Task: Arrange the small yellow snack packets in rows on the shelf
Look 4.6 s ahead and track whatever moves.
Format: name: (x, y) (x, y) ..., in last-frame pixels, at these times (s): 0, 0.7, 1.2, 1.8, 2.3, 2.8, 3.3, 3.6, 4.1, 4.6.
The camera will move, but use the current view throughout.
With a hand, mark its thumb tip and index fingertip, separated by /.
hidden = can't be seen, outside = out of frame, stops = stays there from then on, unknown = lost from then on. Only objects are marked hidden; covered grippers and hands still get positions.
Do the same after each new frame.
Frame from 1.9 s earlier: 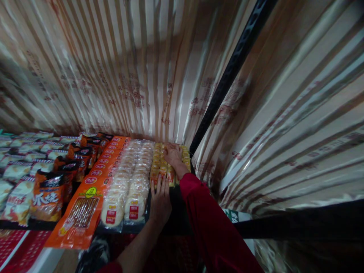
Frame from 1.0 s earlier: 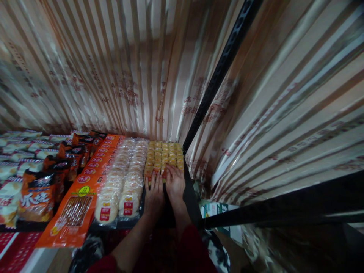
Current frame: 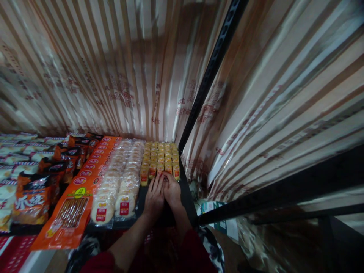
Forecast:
left hand: (164, 191)/(166, 180) (163, 192)/(165, 179) (164, 191)/(165, 177) (164, 190)/(165, 178) (165, 190)/(165, 178) (163, 190)/(165, 179) (166, 185)/(164, 171) (168, 176)/(166, 164) (166, 172)/(163, 159) (160, 154)/(155, 146)
right hand: (167, 181)/(161, 173) (162, 161)/(161, 154) (162, 153)/(161, 147) (174, 161)/(174, 155) (171, 173)/(170, 167) (178, 169)/(178, 163) (179, 154)/(181, 151) (176, 154)/(179, 149) stops

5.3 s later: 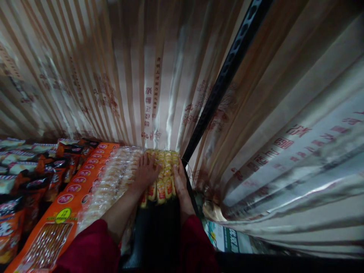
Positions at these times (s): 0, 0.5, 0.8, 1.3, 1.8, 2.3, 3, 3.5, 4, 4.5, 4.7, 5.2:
left hand: (159, 165)/(154, 155) (159, 161)/(155, 154) (169, 173)/(166, 160) (170, 172)/(167, 160) (174, 210)/(172, 192) (174, 207)/(172, 190) (177, 207)/(178, 192) (176, 206)/(178, 191) (174, 207)/(177, 192) (158, 221)/(157, 204) (157, 221)/(154, 204) (159, 217)/(156, 197)
right hand: (176, 165)/(179, 157) (181, 164)/(182, 159) (181, 165)/(181, 158) (184, 165)/(181, 158) (185, 171)/(184, 163) (186, 170)/(183, 163) (186, 167)/(181, 161) (186, 169)/(183, 163) (184, 185)/(188, 175) (177, 192)/(184, 181) (177, 192)/(185, 182) (161, 193)/(176, 179)

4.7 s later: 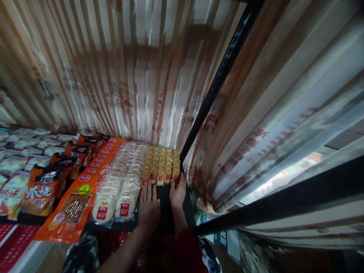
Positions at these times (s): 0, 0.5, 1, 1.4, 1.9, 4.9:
left hand: (157, 198)/(155, 186) (159, 196)/(157, 181) (159, 196)/(158, 181) (156, 199)/(158, 187) (150, 233)/(154, 218) unknown
right hand: (174, 179)/(181, 172) (161, 179)/(174, 170) (162, 180)/(173, 169) (160, 190)/(168, 177) (155, 222)/(155, 207) unknown

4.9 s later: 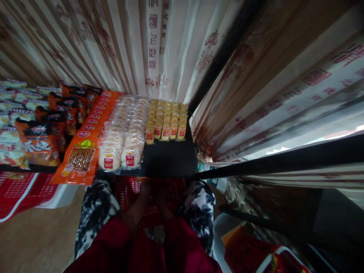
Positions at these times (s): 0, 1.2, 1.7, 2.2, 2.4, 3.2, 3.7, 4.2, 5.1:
small yellow snack packet: hidden (148, 192) (149, 192) (150, 193) (149, 194) (150, 201) (151, 197) (150, 200) (152, 196)

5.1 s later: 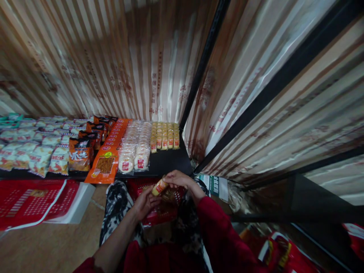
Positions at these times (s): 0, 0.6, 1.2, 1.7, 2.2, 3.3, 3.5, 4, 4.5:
small yellow snack packet: (160, 187) (161, 178) (161, 165) (163, 161) (164, 156) (161, 148) stops
left hand: (154, 187)/(158, 189) (160, 182)/(161, 180) (161, 170)/(160, 169) (160, 167)/(160, 165) (161, 165)/(161, 159) (161, 159)/(160, 151) (161, 159)/(160, 151) (160, 158)/(160, 150) (160, 156)/(160, 151)
right hand: (162, 180)/(166, 185) (159, 169)/(163, 174) (162, 167)/(162, 167) (164, 164)/(163, 161) (166, 158)/(165, 156) (164, 149)/(163, 146) (164, 149)/(164, 146) (164, 150)/(163, 146) (165, 153)/(162, 147)

